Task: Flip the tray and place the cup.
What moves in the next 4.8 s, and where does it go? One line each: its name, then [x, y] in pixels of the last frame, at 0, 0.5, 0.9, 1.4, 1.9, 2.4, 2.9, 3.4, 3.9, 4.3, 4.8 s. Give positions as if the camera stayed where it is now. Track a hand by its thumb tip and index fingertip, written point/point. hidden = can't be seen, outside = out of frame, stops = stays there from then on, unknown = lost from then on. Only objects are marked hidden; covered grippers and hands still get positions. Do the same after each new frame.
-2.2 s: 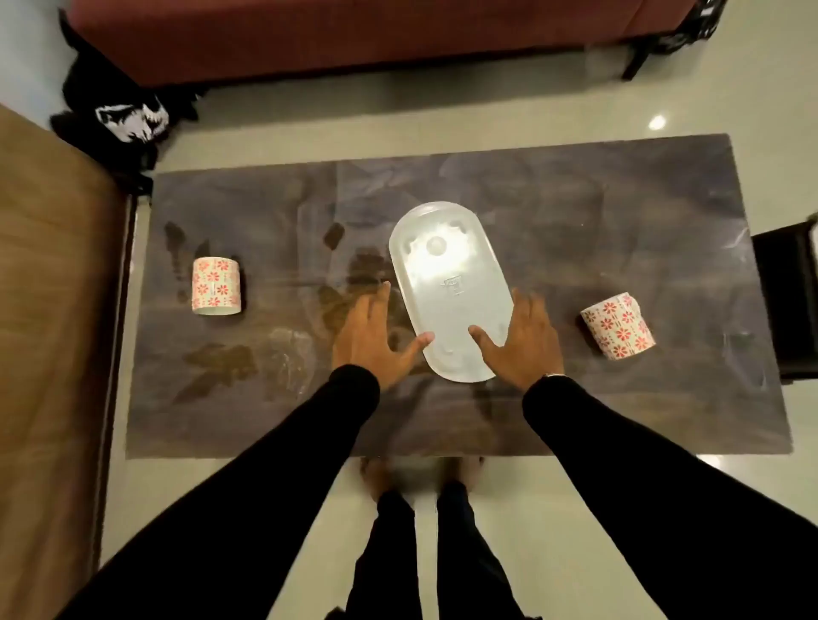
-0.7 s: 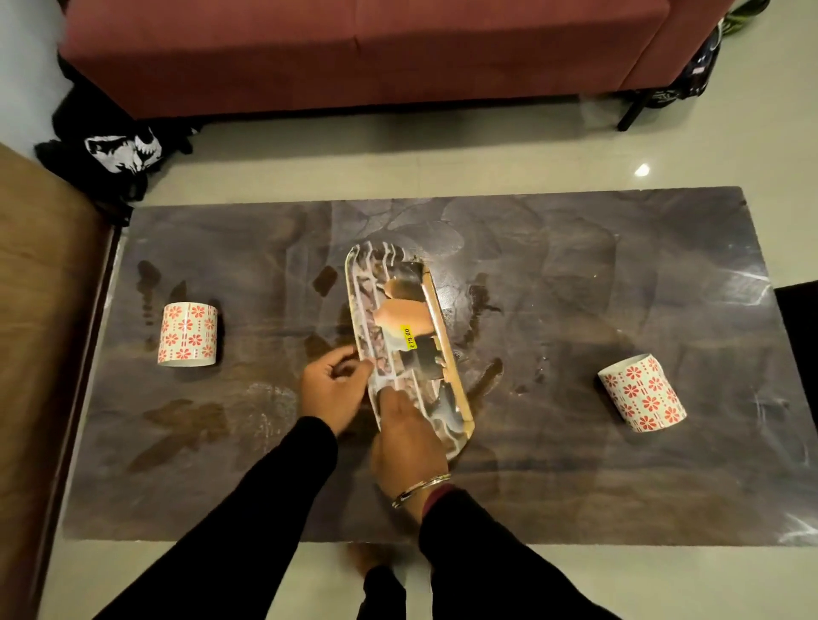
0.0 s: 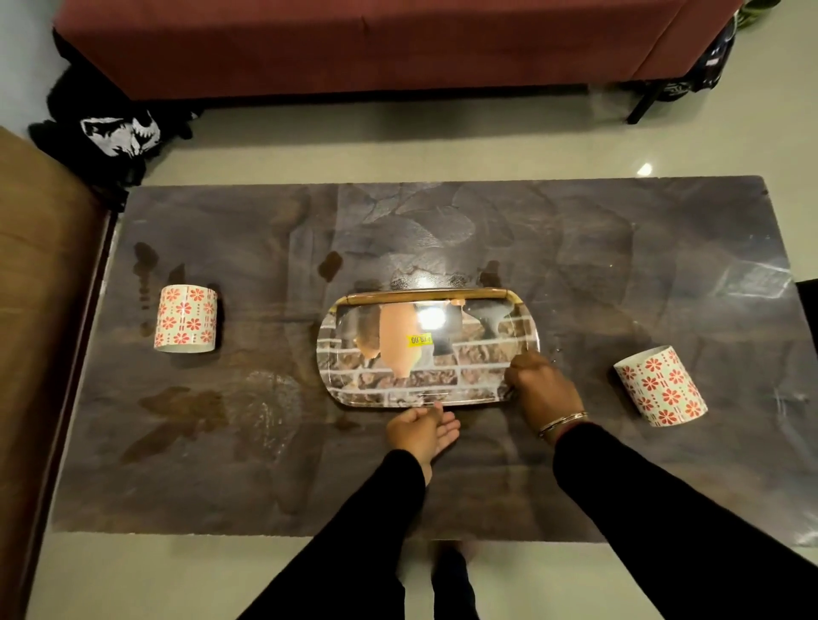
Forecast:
white mug with red flowers: [661, 386] [661, 386] [655, 386] [658, 381] [489, 344] [495, 314] [501, 336] stops
white mug with red flowers: [187, 318] [187, 318] [187, 318] [187, 318] [187, 318] [187, 318] [187, 318] [187, 318] [187, 318] [183, 311] [286, 316]
left hand: [441, 406]/[445, 413] [408, 427]/[406, 437] [431, 439]/[426, 448] [486, 442]/[478, 450] [444, 432]/[436, 444] [421, 427]/[412, 441] [489, 369]/[470, 319] [438, 363]/[417, 329] [259, 396]/[243, 382] [220, 412]/[222, 407] [220, 364]/[216, 347]
right hand: [519, 408]/[517, 398] [562, 395]/[582, 362] [616, 418]/[686, 393] [632, 407]/[688, 386] [494, 374]/[487, 312] [490, 349]/[516, 301] [471, 358]/[500, 307] [483, 373]/[550, 318] [257, 388]/[279, 343] [118, 323]/[201, 308] [261, 358]/[297, 299]

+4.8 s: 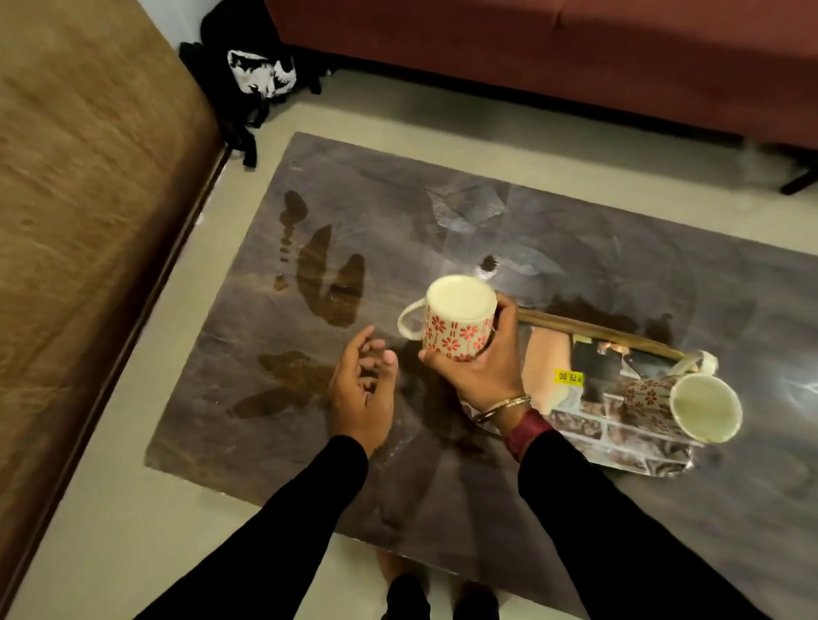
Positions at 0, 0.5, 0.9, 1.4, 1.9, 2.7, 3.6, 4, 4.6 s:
oval printed tray with white underside: [582, 390] [582, 390] [582, 390] [582, 390] [588, 394] [508, 336] [331, 254] [327, 253] [318, 247]
white mug with red flowers: [686, 408] [686, 408] [686, 408] [686, 408] [685, 406] [592, 297] [343, 170] [338, 169] [334, 163]
white mug with red flowers: [458, 317] [541, 363] [524, 349] [536, 356] [522, 352] [443, 337] [302, 290] [299, 288] [285, 277]
left hand: [387, 352]/[372, 329] [534, 429]/[494, 353] [525, 437]/[480, 365] [518, 414]/[481, 352] [495, 416]/[478, 348] [410, 375]/[398, 374] [310, 343]/[299, 358] [307, 344]/[295, 355] [295, 334]/[283, 346]
right hand: [426, 357]/[477, 303] [508, 377]/[563, 339] [489, 354]/[552, 322] [687, 443]/[749, 455] [656, 455]/[687, 430] [622, 320]/[620, 307] [378, 168]/[371, 166] [372, 164]/[363, 161] [371, 162]/[362, 156]

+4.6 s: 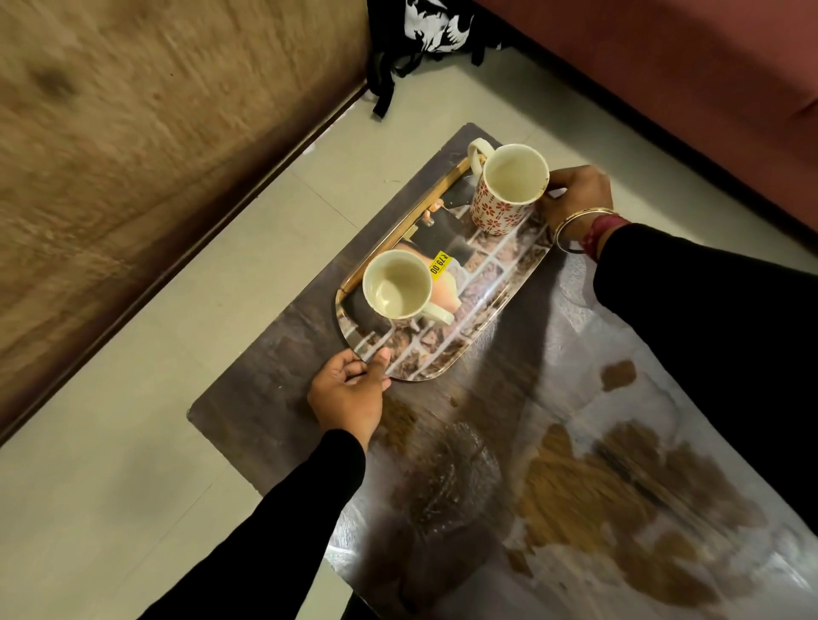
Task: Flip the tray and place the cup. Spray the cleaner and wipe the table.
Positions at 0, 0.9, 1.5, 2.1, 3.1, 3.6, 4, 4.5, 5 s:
left hand: [383, 353]/[364, 357] [465, 499]/[422, 445] outside/[633, 619] outside outside outside outside outside outside
right hand: [542, 196]/[534, 184] [588, 459]/[621, 440] outside outside outside outside outside outside outside

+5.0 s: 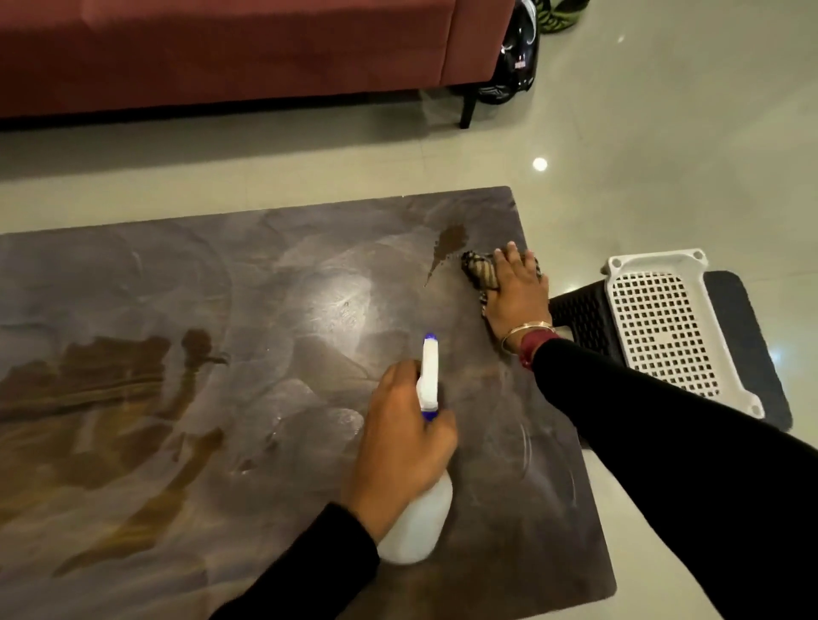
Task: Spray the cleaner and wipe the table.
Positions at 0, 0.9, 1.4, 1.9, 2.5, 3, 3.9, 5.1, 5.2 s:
white spray bottle with blue nozzle: [422, 470] [413, 521] outside outside outside outside outside outside [288, 617]
brown checkered cloth: [488, 272] [396, 289] [422, 356] [450, 431] [526, 432] [559, 505] [360, 543] [306, 397] [309, 433]
left hand: [442, 411]/[438, 399] [435, 461]/[432, 427] [461, 604]/[458, 561] outside outside outside outside outside/[295, 559] [305, 588]/[295, 528]
right hand: [494, 292]/[501, 250] [407, 315]/[383, 274] unknown

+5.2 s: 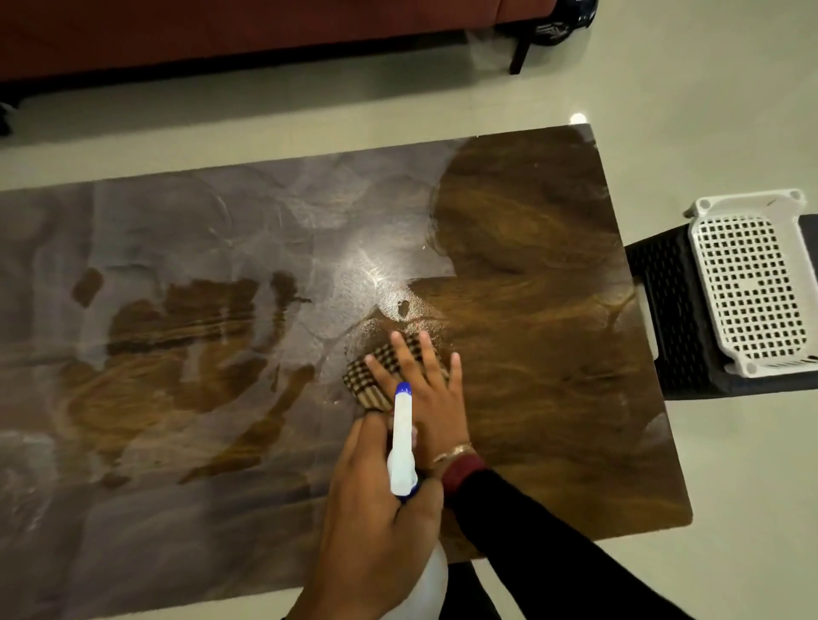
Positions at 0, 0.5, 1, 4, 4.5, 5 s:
white spray bottle with blue nozzle: [409, 518] [406, 428] [411, 371] outside outside outside
brown checkered cloth: [390, 372] [387, 244] [470, 147] [359, 463] [365, 537] [271, 478]
left hand: [436, 487]/[422, 437] [427, 409]/[417, 367] [429, 358]/[425, 309] outside outside outside
right hand: [384, 410]/[374, 357] [379, 279]/[375, 229] [451, 176]/[461, 133] [360, 507]/[341, 443] [332, 582]/[337, 523] [254, 524]/[250, 461]

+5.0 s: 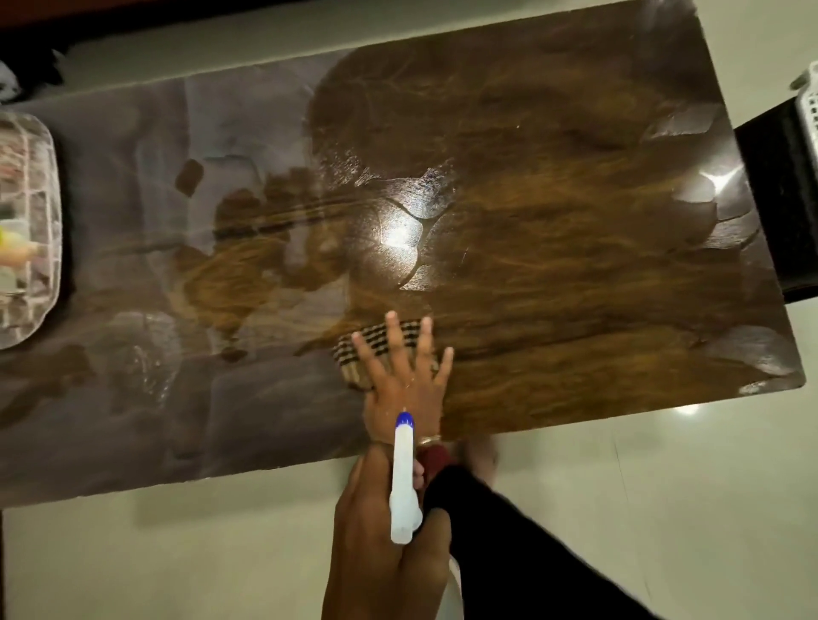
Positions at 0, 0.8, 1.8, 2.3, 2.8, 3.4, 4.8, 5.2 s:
white spray bottle with blue nozzle: [409, 534] [234, 536] [207, 327] [176, 244] [167, 202] [141, 221] outside outside
brown checkered cloth: [380, 352] [290, 401] [375, 154] [310, 220] [218, 151] [219, 86] [92, 111] [116, 133]
left hand: [431, 499]/[414, 420] [280, 527]/[268, 474] [226, 313]/[229, 287] [201, 222]/[204, 191] [196, 176]/[188, 144] [168, 193]/[163, 164] outside outside
right hand: [367, 393]/[360, 335] [286, 446]/[265, 393] [362, 194]/[359, 135] [316, 258]/[288, 212] [218, 182]/[197, 147] [217, 124]/[200, 79] [101, 146]/[69, 118] [131, 159]/[94, 126]

